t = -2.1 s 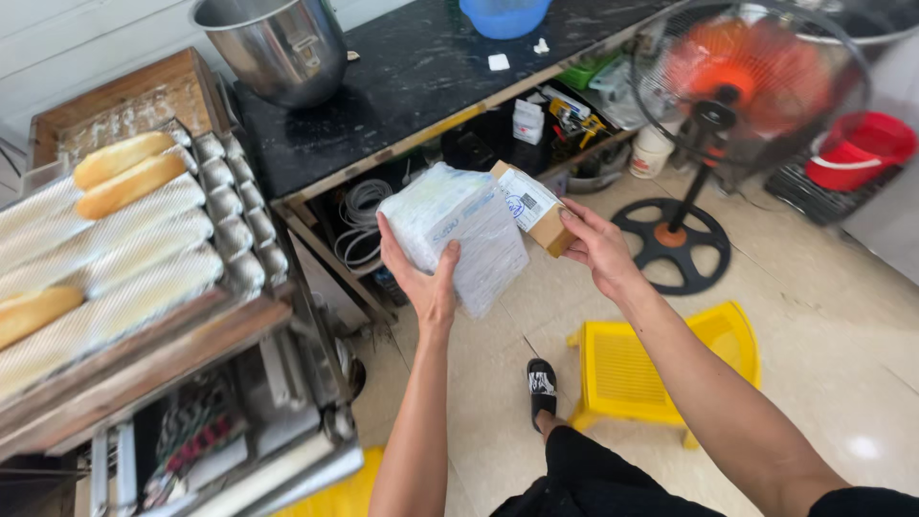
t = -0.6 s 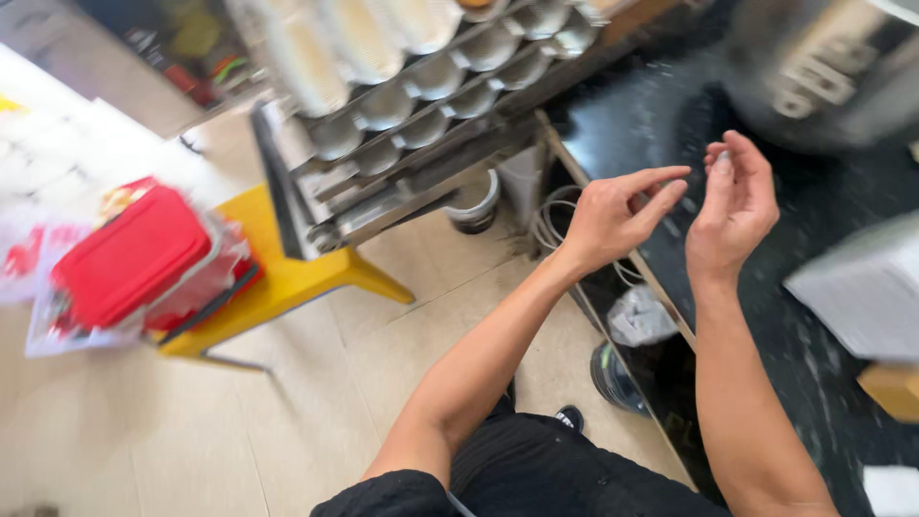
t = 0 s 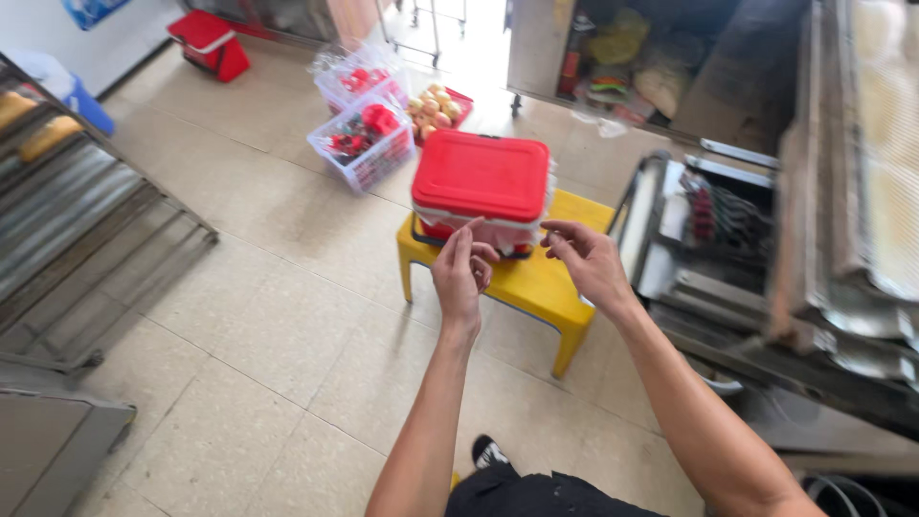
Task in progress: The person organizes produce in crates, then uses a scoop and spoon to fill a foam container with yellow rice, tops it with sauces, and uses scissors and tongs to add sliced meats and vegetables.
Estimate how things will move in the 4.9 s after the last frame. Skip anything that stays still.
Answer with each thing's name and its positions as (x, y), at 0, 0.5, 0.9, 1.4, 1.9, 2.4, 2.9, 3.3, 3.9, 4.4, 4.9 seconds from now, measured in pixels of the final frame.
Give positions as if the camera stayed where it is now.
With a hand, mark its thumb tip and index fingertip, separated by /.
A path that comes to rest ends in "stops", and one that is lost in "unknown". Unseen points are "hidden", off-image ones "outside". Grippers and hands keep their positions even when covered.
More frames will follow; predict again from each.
left hand: (463, 231)/(481, 220) (231, 157)/(247, 153) (122, 48)/(100, 45) outside outside outside outside outside outside/(27, 9) outside outside
right hand: (553, 240)/(544, 227) (302, 136)/(296, 132) (200, 43)/(195, 42) outside outside outside outside outside outside outside outside

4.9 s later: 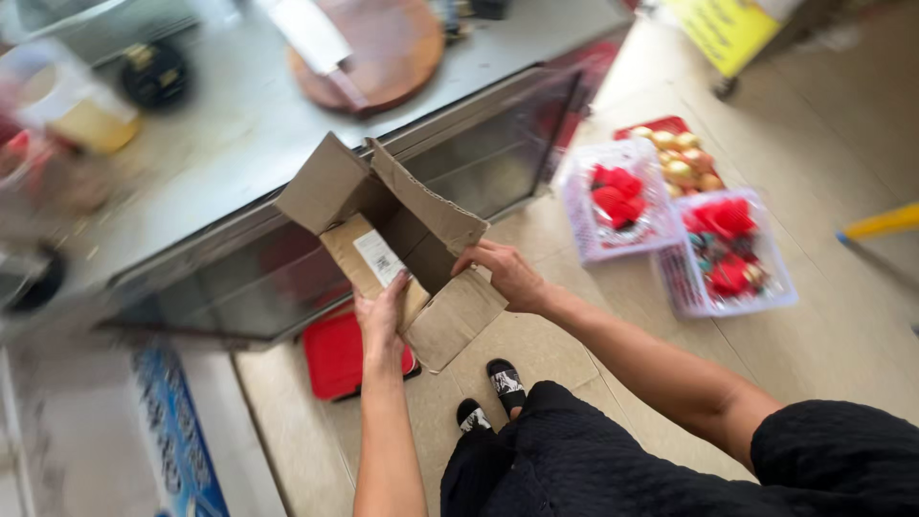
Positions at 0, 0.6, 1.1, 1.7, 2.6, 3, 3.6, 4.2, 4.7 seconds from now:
open cardboard box: (395, 247) (765, 178) (862, 152) (814, 213) (739, 261) (732, 256) (739, 228) stops
left hand: (405, 274)/(375, 260) (656, 223)/(643, 183) (789, 195)/(761, 150) (719, 211)/(706, 209) (642, 189)/(638, 183) (645, 172)/(641, 167) (638, 174)/(633, 162) (635, 180)/(630, 174) (630, 186)/(626, 181)
right hand: (472, 282)/(456, 264) (698, 272)/(758, 217) (785, 222)/(786, 220) (798, 248)/(814, 232) (698, 267)/(736, 252) (717, 251)/(738, 244) (618, 217)/(610, 210) (616, 225)/(614, 220) (624, 225)/(619, 220)

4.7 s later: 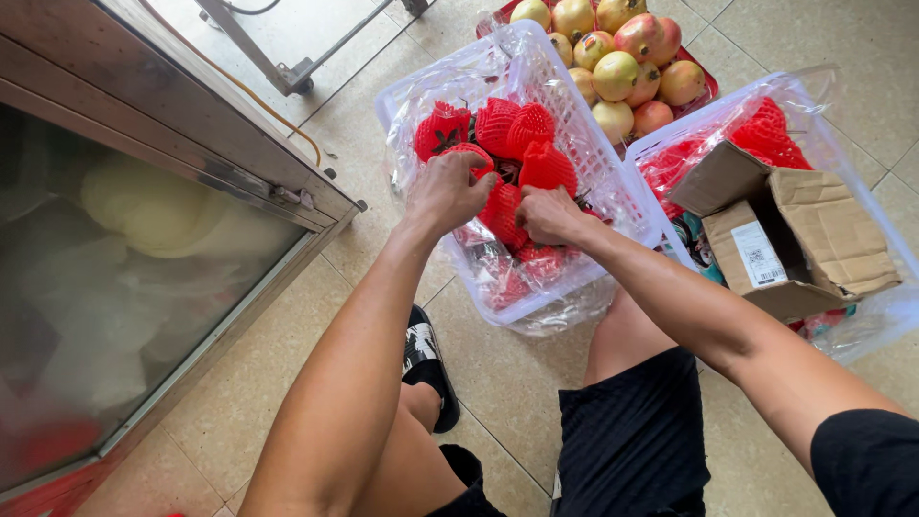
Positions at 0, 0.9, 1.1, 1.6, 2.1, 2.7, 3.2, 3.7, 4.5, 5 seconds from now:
pink-yellow pomegranate: hidden (526, 195) (538, 183) (553, 177) (550, 171) (540, 164) (534, 154) (482, 164) (448, 141) (613, 74)
red foam fruit net: (503, 213) (527, 195) (540, 185) (558, 180) (542, 177) (492, 167) (507, 210) (507, 210) (507, 210) hidden
thin pomegranate twig: hidden hidden hidden hidden (590, 127) (623, 135) (607, 107) (573, 111) (563, 145) hidden
left hand: (494, 176)/(486, 163) (491, 167)/(484, 157) (494, 164)/(480, 148) (535, 146)/(516, 161) (529, 209)/(504, 150) (462, 166)/(455, 168) (486, 120)/(476, 160) (518, 177)/(471, 144) (475, 137)/(424, 123) (574, 90)/(538, 80)
right hand: (525, 227)/(515, 220) (524, 211)/(538, 159) (555, 186)/(557, 134) (586, 176)/(548, 169) (561, 132)/(535, 135) (588, 128)/(573, 124) (578, 111)/(560, 116) (513, 124)/(489, 125) (485, 194)/(493, 208) (586, 100)/(641, 40)

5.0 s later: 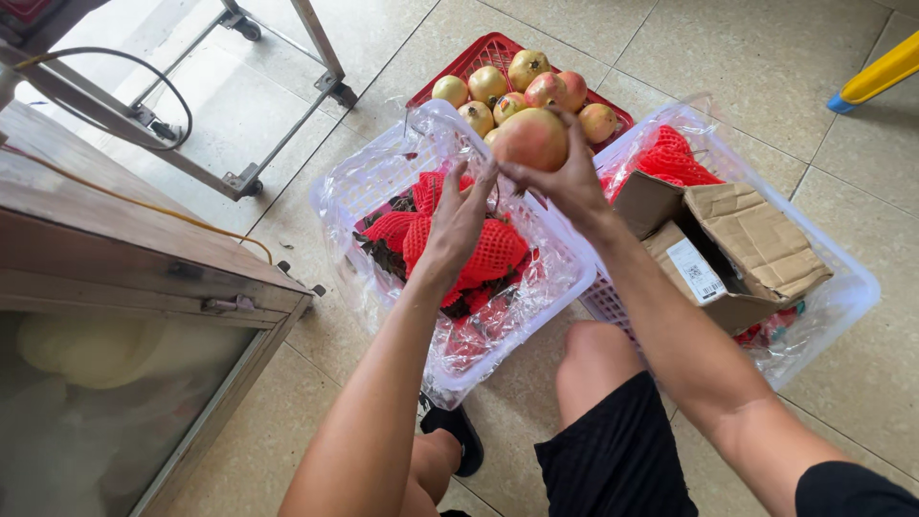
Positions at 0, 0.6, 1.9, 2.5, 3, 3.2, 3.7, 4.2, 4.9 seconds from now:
pink-yellow pomegranate: (530, 144) (606, 108) hidden hidden hidden hidden (503, 92) stops
yellow-green blushed pomegranate: hidden hidden hidden hidden (490, 237) (485, 228) (469, 216) (442, 221) (432, 211)
red foam fruit net: hidden hidden hidden hidden (496, 236) (489, 224) (475, 204) (503, 208) (481, 272)
left hand: (493, 168)/(467, 161) (465, 200)/(434, 173) (457, 200)/(436, 175) (461, 212)/(443, 196) (451, 254)/(451, 232) (493, 270)/(454, 206) (495, 225)/(448, 199) (457, 198)/(439, 199) (389, 173)/(454, 215)
right hand: (510, 171)/(547, 111) (576, 109)/(630, 90) (511, 308)/(506, 302) (501, 310)/(485, 295) (507, 200)/(493, 199) (519, 191)/(493, 191) (494, 204)/(480, 169) (533, 172)/(499, 174) (455, 225)/(452, 177)

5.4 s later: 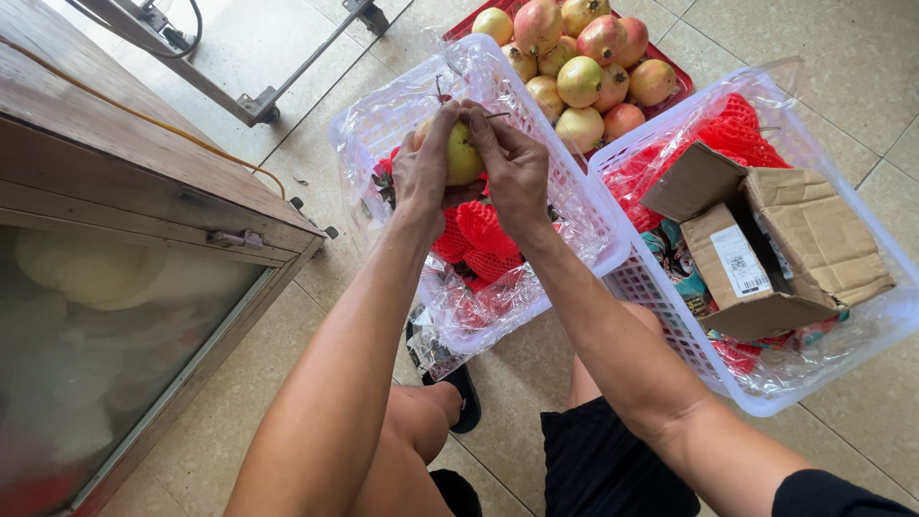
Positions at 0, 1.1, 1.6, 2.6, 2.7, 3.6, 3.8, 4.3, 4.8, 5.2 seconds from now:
yellow-green blushed pomegranate: (454, 151) (643, 107) (647, 113) (649, 87) stops
yellow-green pomegranate: hidden hidden hidden hidden hidden (520, 184) (501, 179) (472, 171) (431, 168) (413, 154)
red foam fruit net: hidden hidden hidden hidden hidden (519, 184) (501, 179) (464, 168) (460, 173) (495, 173)
left hand: (450, 103)/(449, 124) (495, 154)/(482, 141) (487, 150)/(478, 148) (490, 163)/(468, 154) (488, 165)/(467, 154) (475, 201)/(472, 186) (505, 219)/(474, 186) (485, 187)/(449, 146) (457, 146)/(439, 147) (407, 124)/(418, 133)
right hand: (478, 121)/(461, 110) (630, 87)/(641, 89) (648, 84)/(672, 93) (521, 211)/(523, 192) (519, 206)/(520, 184) (524, 183)/(517, 165) (523, 156)/(507, 163) (491, 163)/(480, 167) (486, 132)/(470, 136) (481, 205)/(505, 202)

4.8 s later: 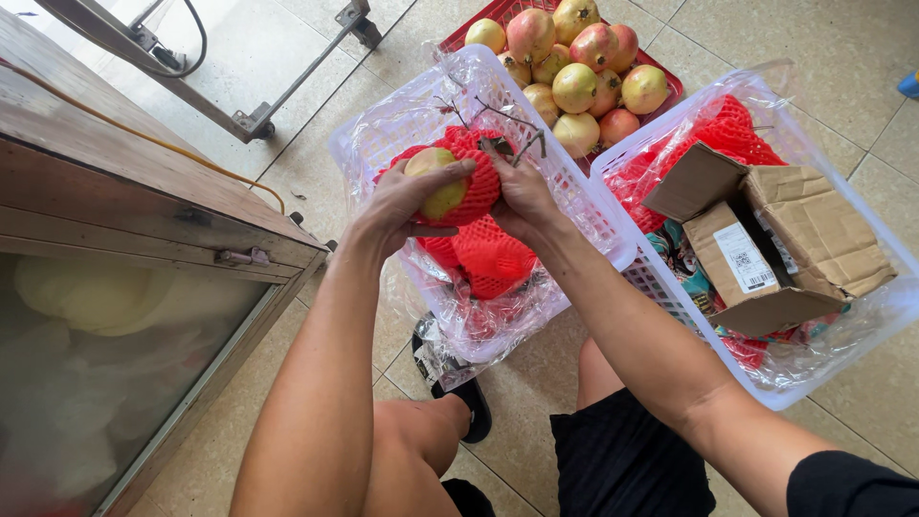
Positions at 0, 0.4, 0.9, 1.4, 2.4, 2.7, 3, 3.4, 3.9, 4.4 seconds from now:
yellow-green pomegranate: (437, 182) (417, 169) (487, 159) (617, 78) (538, 18) (537, 35) outside hidden hidden hidden
red foam fruit net: (465, 187) (498, 183) hidden hidden hidden hidden hidden hidden hidden hidden
left hand: (464, 160)/(443, 160) (410, 139)/(421, 147) (479, 118)/(472, 131) (500, 171)/(483, 155) (458, 160)/(441, 91) (449, 163)/(438, 93) (457, 147)/(431, 73) (469, 134)/(435, 52) (539, 219)/(507, 159) (510, 208)/(487, 166)
right hand: (491, 143)/(473, 147) (485, 216)/(510, 211) (480, 213)/(485, 108) (593, 100)/(634, 62) (524, 34)/(552, 6) (537, 34)/(549, 18) outside (517, 282)/(517, 277) (499, 294)/(495, 284) (523, 325)/(490, 292)

